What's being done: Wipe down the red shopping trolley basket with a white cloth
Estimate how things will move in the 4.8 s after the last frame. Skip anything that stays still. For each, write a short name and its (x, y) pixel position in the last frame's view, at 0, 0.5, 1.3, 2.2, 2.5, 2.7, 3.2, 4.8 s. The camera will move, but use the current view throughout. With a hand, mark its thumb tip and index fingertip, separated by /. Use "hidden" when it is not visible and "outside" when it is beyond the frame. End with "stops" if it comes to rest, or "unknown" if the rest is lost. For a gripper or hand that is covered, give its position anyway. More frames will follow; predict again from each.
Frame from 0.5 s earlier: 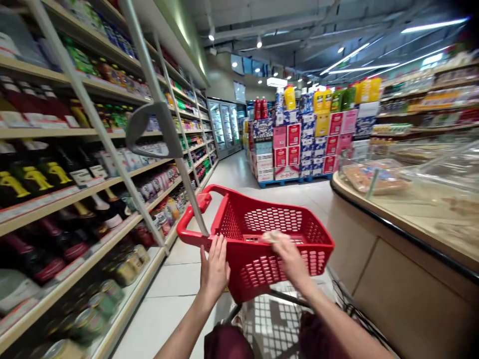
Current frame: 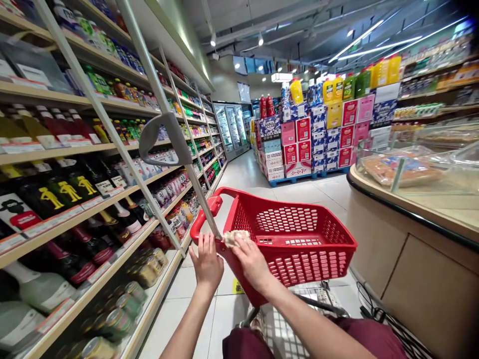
white cloth: (235, 237) (271, 234) (304, 236) (339, 232) (339, 231) (309, 237) (326, 231) (243, 237)
left hand: (214, 253)/(213, 233) (239, 255)/(240, 234) (254, 259)/(258, 237) (255, 261)/(261, 240) (256, 261)/(262, 240) (256, 261)/(262, 240) (245, 264)/(247, 239) (233, 263)/(229, 239)
right hand: (246, 253)/(235, 244) (285, 249)/(269, 237) (319, 253)/(302, 238) (344, 253)/(327, 233) (339, 251)/(322, 233) (331, 254)/(312, 236) (333, 251)/(315, 234) (257, 248)/(243, 233)

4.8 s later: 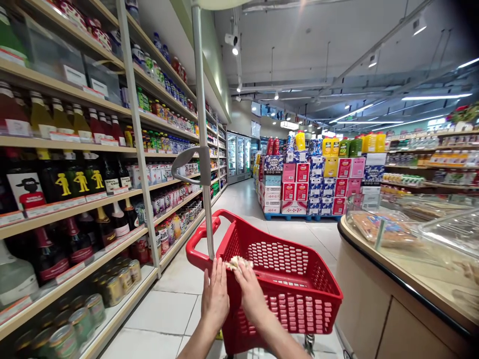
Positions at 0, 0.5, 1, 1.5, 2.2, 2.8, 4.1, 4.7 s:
white cloth: (237, 263) (233, 260) (234, 257) (266, 266) (307, 276) (314, 298) (277, 291) (309, 294)
left hand: (222, 289)/(223, 262) (218, 290)/(225, 265) (219, 281)/(221, 259) (232, 284)/(237, 260) (248, 292)/(255, 269) (235, 305)/(247, 275) (248, 319)/(254, 288) (283, 322)/(290, 293)
right hand: (248, 278)/(238, 259) (244, 280)/(231, 262) (237, 274)/(229, 259) (278, 289)/(263, 266) (320, 302)/(303, 278) (315, 322)/(304, 298) (286, 311)/(274, 297) (322, 318)/(307, 303)

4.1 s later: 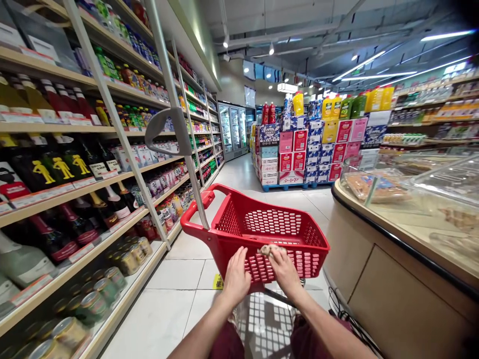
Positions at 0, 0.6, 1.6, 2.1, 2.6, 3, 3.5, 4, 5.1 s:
white cloth: (267, 250) (296, 249) (288, 269) (257, 241) (227, 256) (217, 260) (267, 234) (293, 235) (290, 237)
left hand: (241, 274)/(246, 250) (272, 273)/(279, 250) (263, 270)/(268, 250) (234, 268)/(240, 248) (207, 273)/(210, 251) (198, 271)/(202, 248) (220, 256)/(223, 234) (239, 254)/(242, 233) (246, 254)/(248, 234)
right hand: (275, 265)/(265, 255) (307, 266)/(295, 256) (297, 273)/(283, 262) (267, 264)/(257, 255) (235, 261)/(227, 256) (221, 261)/(214, 256) (268, 248)/(257, 234) (296, 250)/(282, 233) (307, 252)/(294, 236)

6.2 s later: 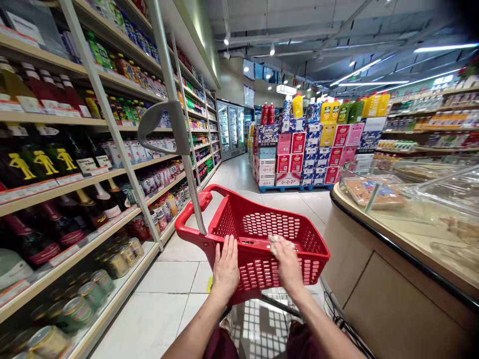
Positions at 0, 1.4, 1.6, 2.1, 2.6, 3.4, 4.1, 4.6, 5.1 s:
white cloth: (275, 241) (244, 239) (279, 242) (307, 244) (291, 246) (262, 243) (223, 237) (196, 233) (187, 184)
left hand: (232, 264)/(236, 241) (227, 262)/(229, 238) (233, 261)/(235, 238) (251, 264)/(254, 241) (261, 268)/(263, 246) (236, 265)/(241, 242) (193, 258)/(193, 234) (178, 256)/(175, 230) (179, 247)/(175, 222)
right hand: (285, 258)/(273, 241) (258, 257)/(245, 242) (279, 257)/(267, 241) (309, 262)/(298, 244) (307, 265)/(295, 248) (281, 261)/(266, 245) (235, 248)/(221, 234) (200, 238)/(184, 232) (197, 212)/(181, 204)

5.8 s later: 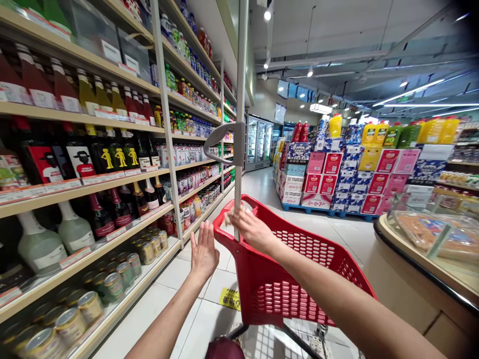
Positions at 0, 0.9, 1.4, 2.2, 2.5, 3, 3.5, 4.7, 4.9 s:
white cloth: (237, 212) (252, 246) (295, 270) (341, 304) (371, 312) (375, 307) (336, 276) (301, 262) (330, 265)
left hand: (212, 248)/(214, 223) (229, 268)/(232, 243) (258, 283)/(264, 257) (312, 308)/(320, 283) (322, 308)/(329, 284) (311, 301)/(318, 277) (291, 292)/(298, 268) (277, 280)/(280, 258) (281, 283)/(281, 257)
right hand: (241, 226)/(227, 217) (257, 273)/(248, 262) (300, 289)/(288, 275) (350, 319)/(332, 300) (377, 329)/(362, 305) (382, 327)/(367, 299) (348, 307)/(339, 286) (312, 280)/(302, 263) (323, 272)/(313, 257)

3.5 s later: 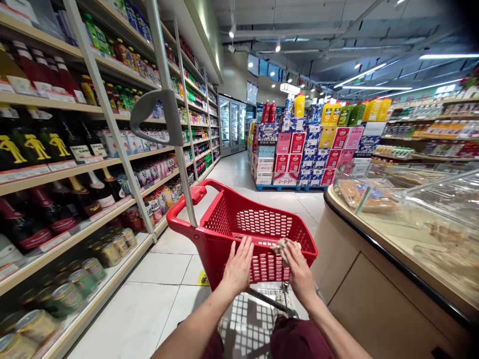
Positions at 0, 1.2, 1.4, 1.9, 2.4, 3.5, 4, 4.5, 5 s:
white cloth: (285, 246) (258, 239) (282, 238) (257, 232) (239, 224) (281, 229) (255, 228) (256, 229) (217, 222)
left hand: (247, 268)/(253, 246) (235, 261)/(238, 240) (239, 262)/(239, 239) (212, 248)/(215, 227) (217, 248)/(218, 226) (218, 241)/(219, 223) (216, 243)/(219, 224) (202, 243)/(209, 223) (192, 238)/(198, 219)
right hand: (293, 270)/(286, 255) (267, 254)/(258, 240) (276, 245)/(269, 233) (259, 243)/(251, 232) (253, 237)/(244, 221) (291, 246)/(279, 231) (274, 241)/(262, 230) (264, 244)/(253, 231) (223, 236)/(215, 226)

